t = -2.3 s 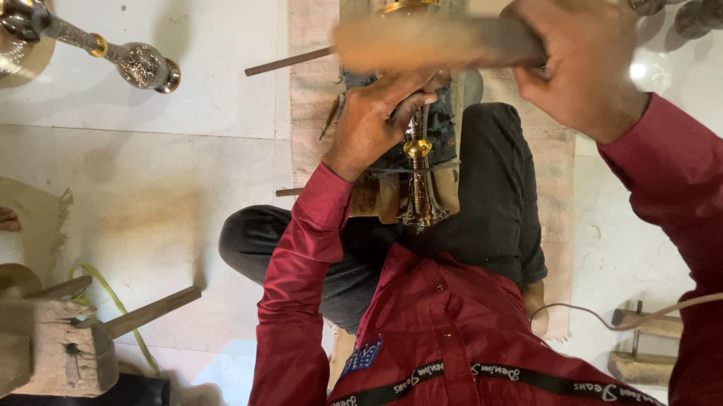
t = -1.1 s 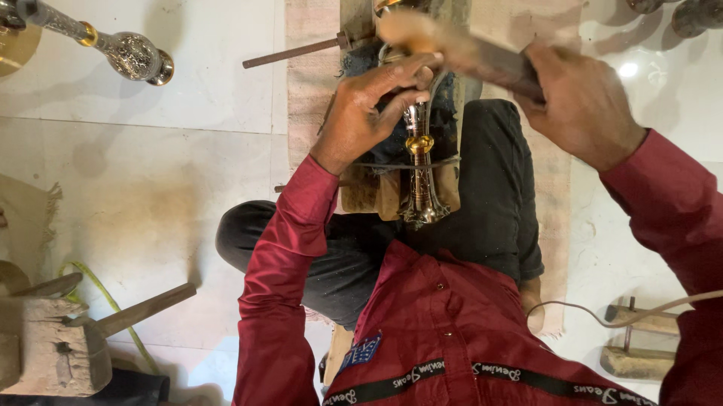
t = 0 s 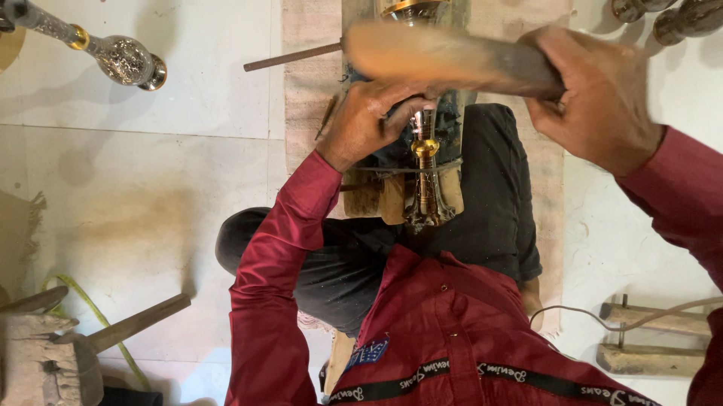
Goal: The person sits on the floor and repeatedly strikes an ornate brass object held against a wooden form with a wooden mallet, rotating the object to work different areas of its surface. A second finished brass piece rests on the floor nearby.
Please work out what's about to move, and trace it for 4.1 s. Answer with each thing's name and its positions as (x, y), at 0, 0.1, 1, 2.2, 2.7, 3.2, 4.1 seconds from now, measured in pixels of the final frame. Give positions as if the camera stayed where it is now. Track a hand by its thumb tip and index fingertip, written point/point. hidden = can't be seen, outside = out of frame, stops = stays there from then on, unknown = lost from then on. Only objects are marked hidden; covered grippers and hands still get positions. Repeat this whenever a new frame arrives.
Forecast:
wooden stick mallet: (465, 63) (461, 74) (468, 81) (493, 77) (554, 58) (499, 71) (501, 75)
small metal chisel: hidden hidden hidden (441, 93) (456, 99) (454, 101) (468, 101)
left hand: (427, 110)/(437, 82) (426, 113)/(436, 91) (420, 108)/(438, 92) (437, 115)/(446, 101) (455, 116)/(475, 73) (452, 118)/(472, 76) (461, 113)/(489, 76)
right hand: (523, 82)/(528, 59) (532, 87)/(537, 70) (543, 82)/(543, 67) (510, 121)/(538, 109) (527, 96)/(544, 86) (532, 96)/(545, 84) (510, 112)/(526, 101)

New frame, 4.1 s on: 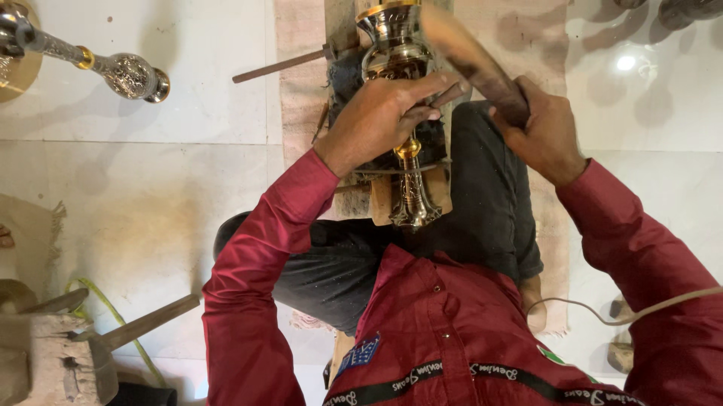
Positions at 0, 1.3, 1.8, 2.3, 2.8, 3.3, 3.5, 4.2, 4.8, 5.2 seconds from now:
wooden stick mallet: (480, 70) (519, 76) (483, 98) (519, 89) (565, 92) (482, 95) (479, 95) (493, 83) (495, 76) (471, 72)
small metal chisel: (441, 99) (457, 97) (468, 104) (472, 106) (470, 105) (452, 112) (453, 115) (450, 111) (444, 102) (429, 85)
left hand: (436, 112)/(458, 72) (454, 111)/(477, 70) (446, 113)/(472, 87) (447, 114)/(492, 88) (450, 114)/(458, 93) (446, 120)/(480, 92) (438, 125)/(469, 94) (433, 120)/(469, 91) (432, 116)/(457, 86) (430, 107)/(435, 58)
right hand: (492, 108)/(509, 95) (497, 121)/(508, 112) (471, 139)/(481, 122) (496, 123)/(506, 124) (510, 129)/(521, 122) (487, 138)/(503, 128) (497, 132)/(510, 120) (515, 114)/(524, 105) (516, 116)/(533, 108) (491, 114)/(515, 103)

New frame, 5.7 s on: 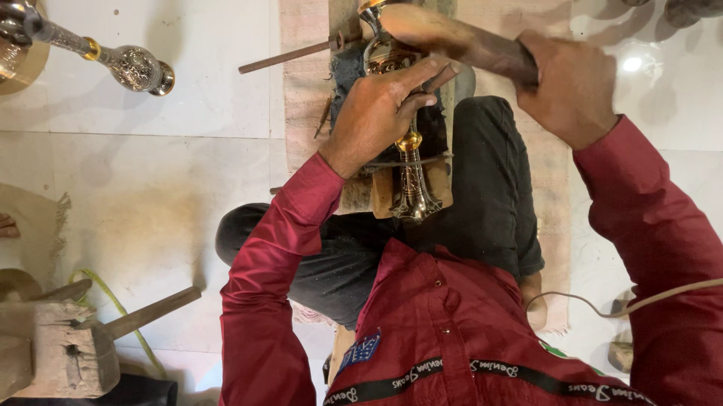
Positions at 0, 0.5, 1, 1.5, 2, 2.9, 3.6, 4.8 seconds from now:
wooden stick mallet: (469, 44) (523, 42) (466, 54) (467, 53) (499, 47) (473, 62) (457, 53) (433, 51)
small metal chisel: (434, 83) (439, 82) (436, 90) (438, 92) (437, 94) (437, 97) (409, 82) (412, 87)
left hand: (432, 101)/(441, 56) (425, 98)/(448, 59) (437, 104)/(448, 63) (437, 109)/(454, 69) (434, 114)/(453, 77) (429, 110)/(450, 72) (412, 102)/(413, 55) (410, 104)/(416, 57)
right hand: (513, 75)/(520, 56) (499, 67)/(509, 63) (501, 69)/(506, 68) (509, 83)/(514, 67) (502, 76)/(514, 66) (498, 91)/(502, 78) (492, 82)/(513, 63) (497, 62)/(493, 38)

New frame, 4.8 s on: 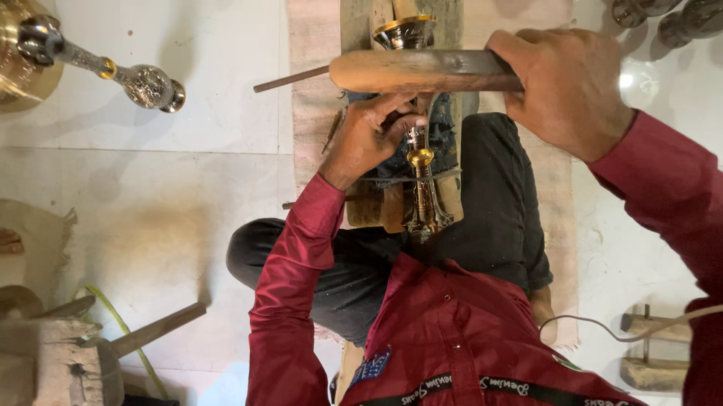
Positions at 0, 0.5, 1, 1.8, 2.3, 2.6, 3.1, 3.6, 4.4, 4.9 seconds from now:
wooden stick mallet: (441, 71) (437, 78) (454, 67) (459, 85) (460, 98) (464, 88) (493, 71) (507, 70) (543, 75) (556, 76)
small metal chisel: (421, 105) (422, 110) (430, 107) (437, 118) (433, 117) (430, 116) (439, 106) (469, 105) stops
left hand: (418, 121)/(425, 77) (423, 124)/(429, 109) (425, 130)/(435, 94) (432, 135)/(444, 114) (425, 135)/(441, 119) (423, 132)/(433, 115) (443, 125)/(451, 90) (463, 123)/(483, 85) (457, 126)/(475, 87) (456, 126)/(474, 86)
right hand: (503, 81)/(499, 59) (502, 80)/(498, 65) (505, 89)/(511, 68) (511, 94)/(517, 80) (514, 105)/(521, 89) (530, 122)/(536, 93) (504, 121)/(535, 96) (505, 110)/(526, 89) (507, 99)/(515, 93) (516, 109)/(520, 104)

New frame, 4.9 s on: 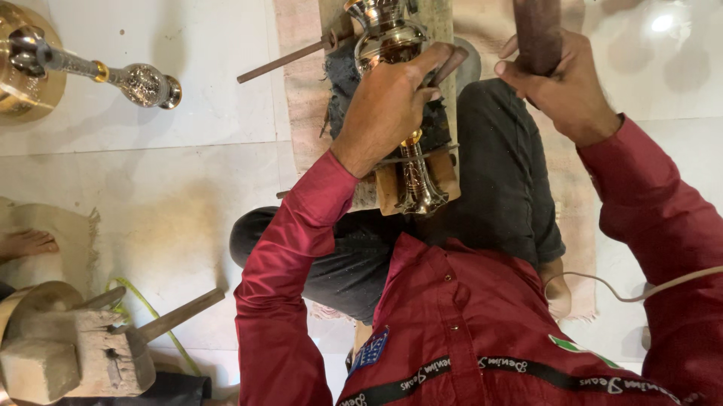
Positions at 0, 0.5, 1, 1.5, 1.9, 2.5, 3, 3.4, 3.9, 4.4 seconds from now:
wooden stick mallet: (538, 28) (527, 32) (485, 39) (473, 41) (531, 26) (458, 33) (481, 27) (449, 41) (438, 40) (444, 28)
small metal chisel: (444, 71) (444, 72) (444, 71) (439, 77) (436, 76) (426, 77) (420, 80) (415, 82) (410, 85) (408, 85)
left hand: (436, 92)/(450, 48) (439, 93)/(451, 50) (433, 90)/(449, 52) (437, 92)/(450, 51) (429, 96)/(437, 49) (424, 102)/(428, 56) (420, 100)/(420, 52) (414, 104)/(414, 55) (416, 104)/(409, 61) (412, 107)/(405, 63)
right hand: (498, 67)/(503, 61) (509, 70)/(515, 62) (503, 76)/(515, 63) (505, 80)/(516, 62) (505, 68)/(516, 55) (497, 73)/(507, 49) (495, 63)/(513, 45) (492, 63)/(499, 46) (481, 61)/(488, 42) (467, 62)/(475, 37)

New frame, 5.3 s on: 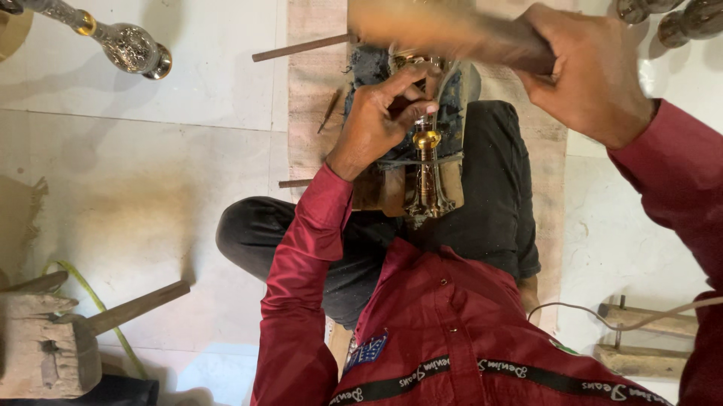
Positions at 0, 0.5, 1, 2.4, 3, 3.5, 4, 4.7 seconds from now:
wooden stick mallet: (463, 34) (485, 24) (475, 51) (423, 81) (440, 84) (452, 40) (388, 74) (377, 75)
small metal chisel: (432, 87) (428, 87) (384, 81) hidden (396, 113) (390, 107) stops
left hand: (431, 108)/(432, 64) (428, 108)/(427, 67) (396, 77)/(386, 65) (423, 108)/(417, 94) (405, 96)/(396, 86) (406, 101)/(383, 77) (407, 105)/(387, 88) (408, 103)/(390, 91)
right hand: (513, 69)/(524, 46) (504, 66)/(515, 26) (519, 84)/(534, 59) (502, 94)/(448, 70) (523, 109)/(474, 76) (513, 52)/(485, 16) (488, 66)/(417, 54) (482, 62)/(409, 51)

